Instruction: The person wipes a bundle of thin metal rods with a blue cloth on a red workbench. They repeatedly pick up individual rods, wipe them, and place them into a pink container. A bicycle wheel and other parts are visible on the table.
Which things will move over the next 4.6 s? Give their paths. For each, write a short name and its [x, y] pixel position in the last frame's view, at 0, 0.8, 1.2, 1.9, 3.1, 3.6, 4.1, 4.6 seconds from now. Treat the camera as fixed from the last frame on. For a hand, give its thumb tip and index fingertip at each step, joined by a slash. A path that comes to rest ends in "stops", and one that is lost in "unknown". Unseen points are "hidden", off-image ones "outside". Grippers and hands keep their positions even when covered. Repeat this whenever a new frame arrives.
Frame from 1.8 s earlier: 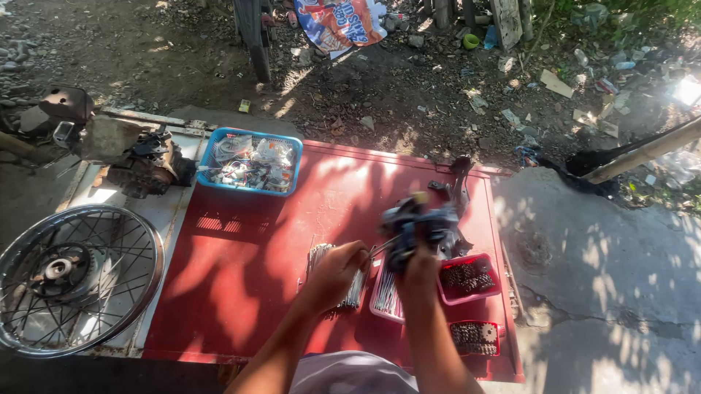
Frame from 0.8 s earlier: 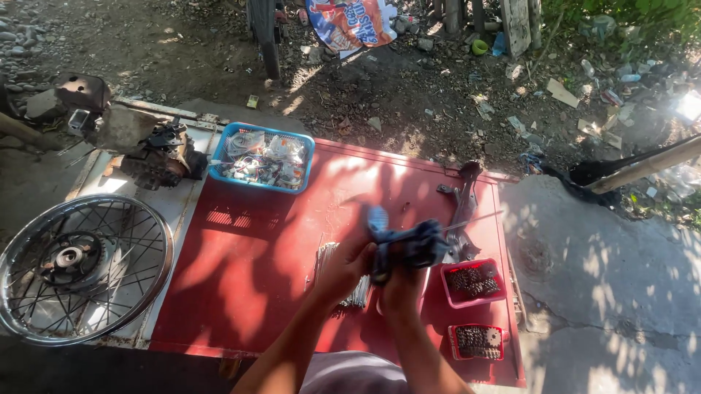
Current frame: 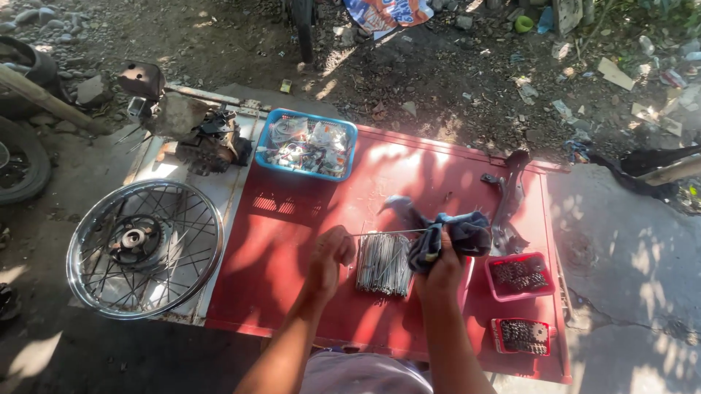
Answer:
blue cloth: [447, 236] [408, 246] [444, 240] [471, 233] [481, 243] [433, 256] [425, 282] [420, 296]
thin metal spoke: [394, 232] [434, 234] [449, 233] [467, 225] [436, 240] [403, 226] [406, 263] [421, 261]
left hand: [340, 230]/[339, 250] [382, 239]/[390, 258] [388, 244]/[397, 258] [418, 238]/[420, 262] [390, 239]/[393, 259] [361, 248]/[363, 265] [383, 266]/[373, 283] [415, 251]/[417, 260]
right hand: [447, 222]/[439, 231] [400, 240]/[405, 247] [441, 232]/[435, 246] [462, 227]/[458, 235] [479, 225]/[479, 244] [441, 245]/[447, 253] [427, 265]/[435, 239] [420, 289]/[413, 275]

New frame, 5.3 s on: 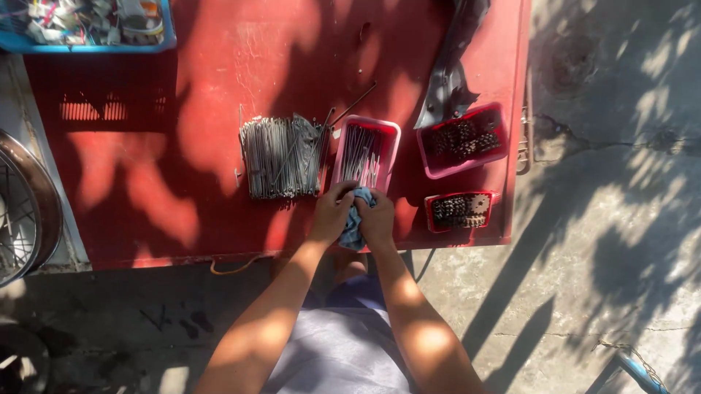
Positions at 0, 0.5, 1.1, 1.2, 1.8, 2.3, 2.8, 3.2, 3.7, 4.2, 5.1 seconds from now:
blue cloth: [355, 219] [350, 191] [348, 138] [347, 137] [338, 134] [355, 154] [308, 212] [330, 235] [325, 268] [344, 215] [331, 252]
thin metal spoke: [346, 111] [346, 111] [342, 109] [344, 110] [329, 94] hidden hidden hidden [281, 264] [307, 240] [286, 265]
left hand: [352, 193]/[358, 181] [338, 171]/[338, 160] [342, 113]/[340, 109] [346, 106]/[342, 106] [334, 95]/[342, 94] [334, 157]/[345, 154] [296, 201]/[314, 195] [307, 230]/[309, 227] [283, 209]/[274, 214] [300, 242]/[316, 227] [277, 224]/[261, 248]
right hand: [354, 200]/[356, 193] [353, 172]/[357, 169] [353, 118]/[359, 111] [348, 115]/[355, 112] [342, 112]/[343, 108] [367, 143]/[365, 137] [301, 199]/[309, 212] [347, 206]/[331, 214] [313, 238]/[326, 257] [364, 183]/[340, 177] [312, 227]/[330, 243]

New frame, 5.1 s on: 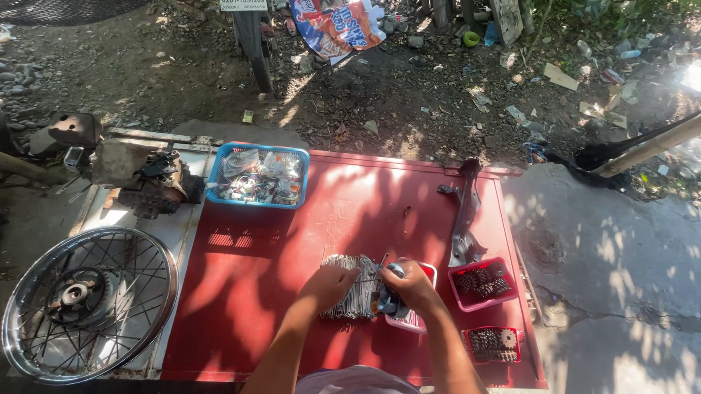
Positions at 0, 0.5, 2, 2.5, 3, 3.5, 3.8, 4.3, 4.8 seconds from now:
blue cloth: [390, 293] [401, 274] [429, 263] [418, 293] [412, 276] [404, 264] [398, 284] [418, 257] [426, 244]
thin metal spoke: [369, 281] [376, 274] [404, 271] [386, 271] [395, 277] [383, 268] [379, 273] [395, 269] [401, 254]
left hand: [358, 267]/[341, 293] [358, 285]/[362, 282] [385, 281]/[383, 288] [369, 271]/[370, 262] [387, 289]/[391, 297] [369, 277]/[372, 276] [374, 281]/[381, 276] [380, 280]/[379, 282] [376, 253]/[386, 262]
right hand: [378, 274]/[389, 287] [407, 255]/[402, 272] [421, 258]/[432, 275] [397, 281]/[409, 295] [414, 247]/[413, 268] [400, 254]/[409, 270] [381, 269]/[393, 285] [415, 246]/[422, 264] [453, 233]/[444, 238]

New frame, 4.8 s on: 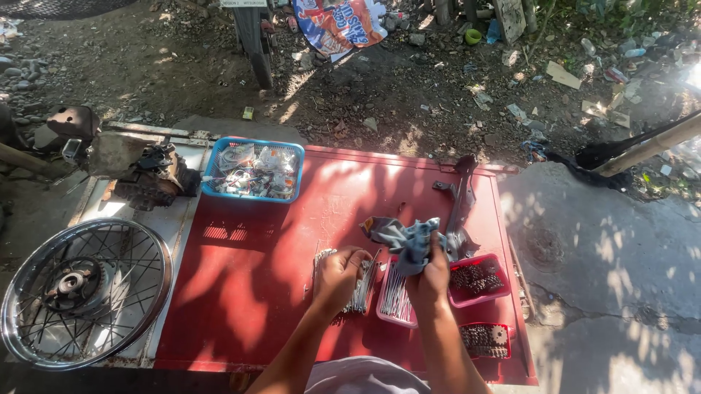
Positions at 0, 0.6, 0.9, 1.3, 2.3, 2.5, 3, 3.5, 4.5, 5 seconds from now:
blue cloth: [407, 241] [378, 274] [372, 272] [370, 278] [376, 272] [423, 274] [373, 242] [421, 242] [448, 242] [466, 245]
thin metal spoke: [383, 252] [366, 256] hidden hidden hidden hidden [375, 254] [410, 261] [425, 262] [439, 268]
left hand: [358, 250]/[368, 259] [363, 238]/[367, 243] [360, 246]/[362, 251] [351, 258]/[345, 270] [364, 254]/[362, 264] [279, 224]/[290, 243] [376, 260]/[378, 257] [387, 274]/[385, 285] [397, 282]/[391, 292] [411, 286]/[406, 299]
right hand: [434, 230]/[425, 235] [373, 261]/[373, 275] [360, 274]/[362, 282] [368, 286]/[368, 285] [372, 280]/[364, 274] [423, 260]/[420, 265] [385, 245]/[383, 254] [430, 235]/[428, 245] [454, 253]/[448, 234] [477, 243]/[470, 230]

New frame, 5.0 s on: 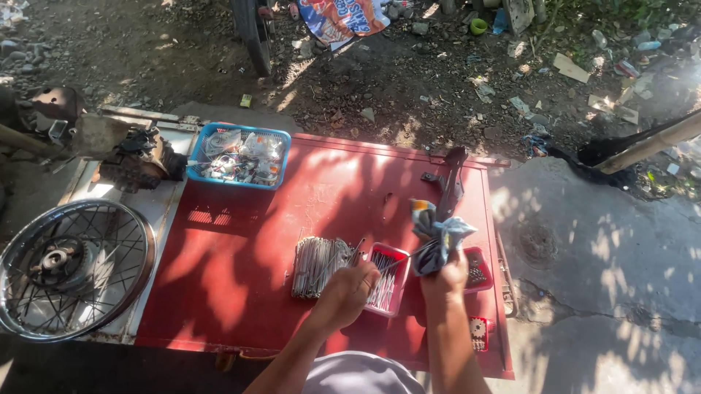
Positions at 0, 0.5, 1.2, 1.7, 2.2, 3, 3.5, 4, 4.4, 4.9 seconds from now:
blue cloth: [437, 238] [435, 236] [342, 250] [332, 254] [339, 246] [332, 258] [334, 255] [351, 243] [329, 253] [375, 239]
thin metal spoke: [403, 259] [402, 254] [355, 230] [358, 230] [351, 235] [362, 234] [367, 235] [356, 232] [366, 224] [335, 221]
left hand: [373, 276]/[368, 289] [366, 264]/[369, 290] [343, 257]/[336, 272] [315, 257]/[319, 268] [315, 248]/[309, 272] [324, 237]/[319, 266] [319, 237]/[311, 262] [304, 238]/[301, 261] [324, 234]/[317, 264] [284, 228]/[279, 255]
right hand: [447, 235]/[441, 222] [447, 219]/[431, 223] [348, 244]/[348, 255] [339, 252]/[334, 254] [349, 229]/[340, 255] [337, 244]/[335, 258] [341, 241]/[343, 244] [363, 229]/[360, 234] [330, 242]/[334, 244] [386, 232]/[386, 223]

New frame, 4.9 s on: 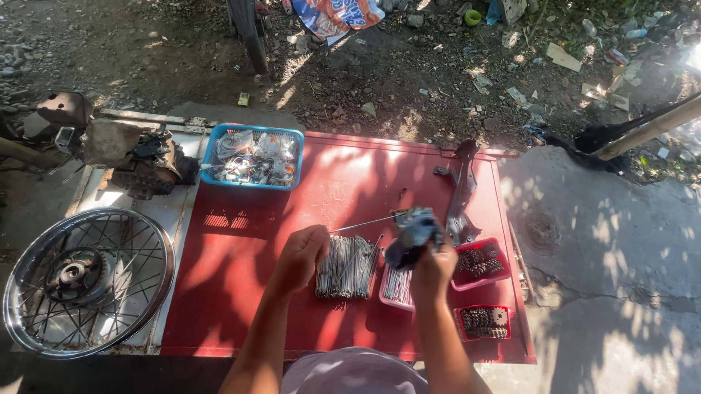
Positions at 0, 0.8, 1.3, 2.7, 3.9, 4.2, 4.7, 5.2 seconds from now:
blue cloth: [413, 238] [401, 246] [410, 251] [421, 320] [404, 327] [381, 302] [354, 300] [353, 307]
thin metal spoke: [375, 221] [357, 235] [364, 242] [407, 281] hidden hidden hidden hidden
left hand: [323, 231]/[321, 259] [310, 225]/[302, 245] [321, 239]/[327, 246] [398, 263]/[391, 294] [394, 299]/[397, 303] [378, 286]/[374, 294] [346, 287]/[342, 285] [344, 291]/[349, 283]
right hand: [424, 230]/[424, 221] [407, 233]/[404, 238] [416, 233]/[413, 245] [408, 302]/[407, 289] [402, 302]/[403, 306] [385, 280]/[383, 282] [350, 282]/[352, 282] [346, 289]/[348, 287]

